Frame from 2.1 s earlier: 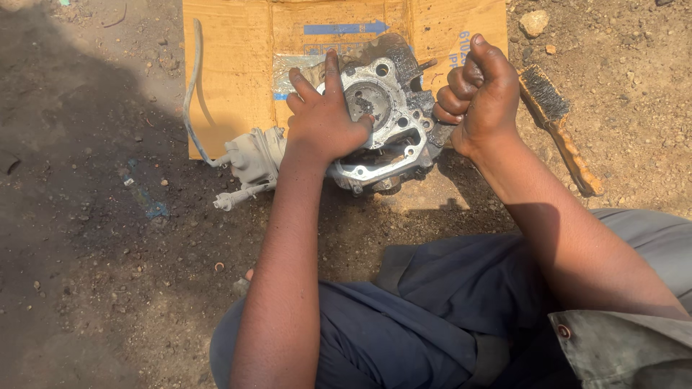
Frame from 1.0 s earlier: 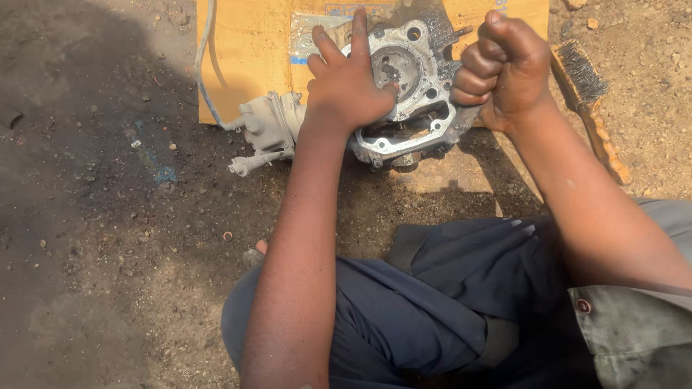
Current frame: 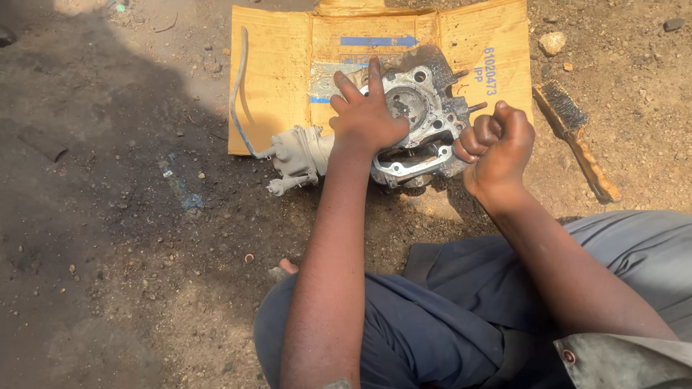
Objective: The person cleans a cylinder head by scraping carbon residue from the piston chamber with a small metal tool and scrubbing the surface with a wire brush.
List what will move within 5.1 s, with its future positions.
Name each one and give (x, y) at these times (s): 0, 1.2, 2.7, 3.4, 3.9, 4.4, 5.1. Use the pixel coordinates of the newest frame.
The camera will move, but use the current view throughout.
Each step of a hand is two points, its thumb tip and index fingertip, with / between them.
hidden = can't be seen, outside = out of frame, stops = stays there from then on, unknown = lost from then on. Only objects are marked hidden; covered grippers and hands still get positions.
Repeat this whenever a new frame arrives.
metal cylinder head with carburetor: (416, 122) (410, 127) (403, 133) (412, 130) (418, 127) stops
small flat metal scraper: (456, 164) hidden hidden (450, 114) (401, 80) (394, 106) (389, 107)
left hand: (400, 124)/(369, 59) (396, 124)/(364, 56) (361, 81)/(326, 90) (421, 87)/(399, 62) (398, 88)/(390, 86) (395, 114)/(396, 98) (397, 117)/(398, 107)
right hand: (503, 103)/(504, 132) (540, 115)/(523, 86) (466, 106)/(476, 77) (471, 81)/(490, 70) (458, 95)/(466, 75) (445, 104)/(448, 88) (452, 100)/(456, 88)

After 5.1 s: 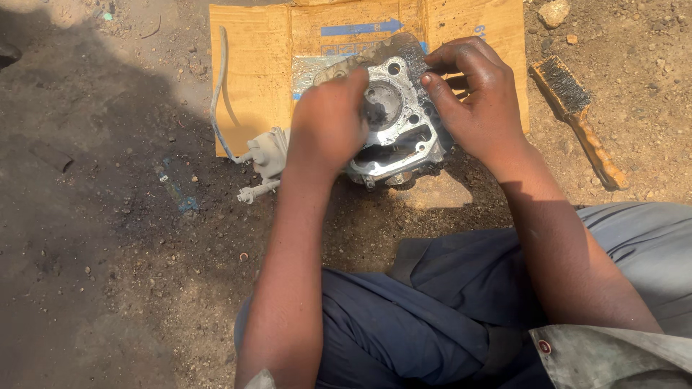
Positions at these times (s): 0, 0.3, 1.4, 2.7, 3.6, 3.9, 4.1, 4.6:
small flat metal scraper: (356, 97) (352, 98) (392, 91) (418, 77) (400, 71) (396, 74) (397, 69) (424, 53)
left hand: (368, 107)/(367, 96) (361, 114)/(355, 107) (390, 109)/(374, 96) (376, 128)/(345, 51) (381, 127)/(351, 55) (380, 124)/(350, 52) (381, 124)/(350, 52) (328, 64)/(320, 54)
right hand: (424, 83)/(428, 70) (426, 81)/(429, 70) (446, 68)/(430, 62) (440, 70)/(438, 71) (418, 73)/(415, 70) (421, 68)/(415, 64) (418, 70)/(411, 70) (441, 53)/(437, 52)

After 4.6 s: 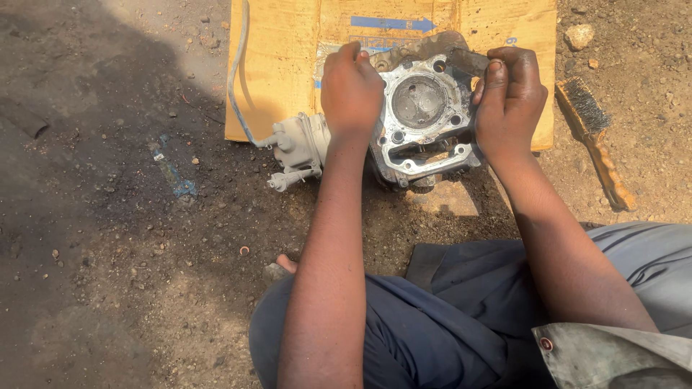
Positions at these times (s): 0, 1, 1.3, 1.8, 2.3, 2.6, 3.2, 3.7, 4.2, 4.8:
small flat metal scraper: (474, 62) (452, 41) (443, 46) (451, 40) (449, 44) (447, 59) (436, 59) (438, 48) (422, 57) (402, 73)
left hand: (367, 59)/(357, 48) (379, 58)/(361, 64) (379, 57)/(361, 64) (380, 59)/(360, 65) (382, 57)/(361, 62) (381, 56)/(360, 62) (383, 56)/(363, 61) (377, 58)/(359, 60) stops
right hand: (492, 64)/(487, 62) (479, 25)/(481, 30) (465, 32)/(467, 38) (472, 29)/(473, 38) (466, 44)/(466, 38) (468, 65)/(457, 48) (457, 66)/(451, 56) (456, 53)/(462, 63) (438, 57)/(449, 67) (411, 87)/(403, 69)

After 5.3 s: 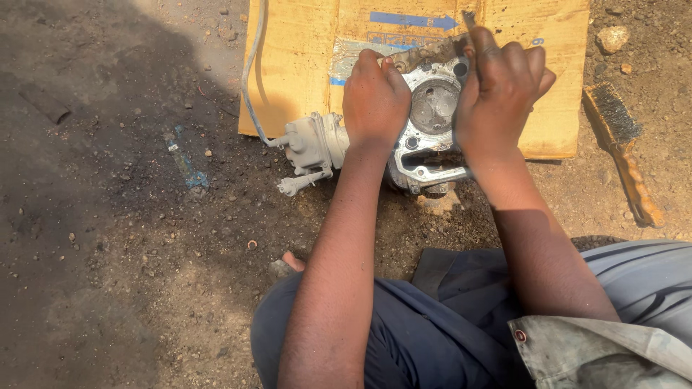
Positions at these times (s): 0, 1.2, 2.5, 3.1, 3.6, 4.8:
metal cylinder head with carburetor: (440, 119) (440, 117) (440, 117) (446, 114) (446, 114) (455, 113)
small flat metal scraper: (470, 29) (433, 63) (450, 60) (471, 50) (455, 35) (452, 58)
left hand: (389, 64)/(381, 65) (388, 59)/(380, 64) (387, 63)/(380, 63) (398, 62)/(389, 42) (432, 78)/(427, 59) (444, 55)/(427, 38)
right hand: (472, 59)/(469, 38) (450, 65)/(454, 64) (458, 70)/(468, 74) (476, 62)/(489, 52) (469, 8)/(455, 21) (480, 70)/(473, 44)

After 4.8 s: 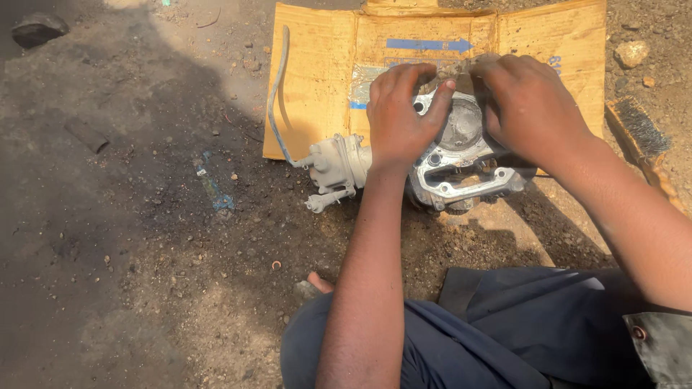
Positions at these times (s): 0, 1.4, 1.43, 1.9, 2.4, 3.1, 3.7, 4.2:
metal cylinder head with carburetor: (465, 135) (451, 136) (452, 133) (451, 136) (456, 133) (456, 131) (447, 132) (450, 135)
small flat metal scraper: (458, 82) (466, 67) (466, 64) (458, 69) (486, 52) (503, 32) (440, 71) (440, 62)
left hand: (451, 81)/(433, 65) (409, 91)/(406, 76) (410, 90)/(407, 74) (407, 87)/(406, 73) (411, 76)/(410, 66) (402, 83)/(402, 74) (402, 91)/(402, 79) (382, 91)/(383, 74)
right hand: (487, 93)/(479, 68) outside/(517, 26) outside/(512, 29) outside/(500, 7) outside/(519, 10) outside/(548, 13) outside/(493, 25) outside/(470, 10)

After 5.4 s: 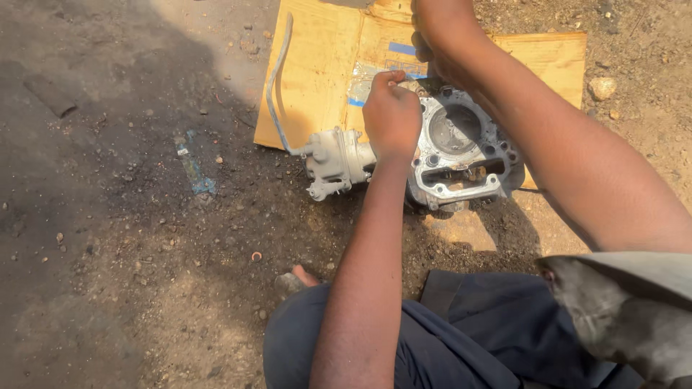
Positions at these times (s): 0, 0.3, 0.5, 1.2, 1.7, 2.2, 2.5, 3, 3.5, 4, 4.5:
metal cylinder head with carburetor: (463, 143) (462, 138) (459, 133) (456, 135) (457, 127) (458, 129) (453, 132) (472, 142) (468, 135) (462, 131) (439, 135)
small flat metal scraper: (430, 83) (445, 79) (445, 72) (436, 77) (523, 144) (526, 128) (594, 112) (559, 93) stops
wooden-handled wire brush: (625, 177) (625, 177) (625, 177) (625, 177) (625, 177) (625, 177) (625, 177) (625, 177) (625, 180) outside (580, 203)
left hand: (397, 78)/(400, 65) (402, 77)/(404, 62) (399, 73)/(402, 59) (396, 79)/(400, 66) (377, 73)/(384, 59) (424, 87)/(414, 72) (423, 101)/(424, 82) (571, 168)/(538, 126) (633, 321)/(610, 279) (445, 95)/(388, 72) (419, 84)/(367, 76)
right hand: (416, 7)/(423, 28) outside/(464, 16) outside/(463, 14) outside/(456, 14) (556, 102)/(568, 83) (519, 115)/(526, 87) (589, 93)/(600, 72) (584, 122)/(588, 116) (579, 188)/(633, 160) outside (535, 195)/(540, 150)

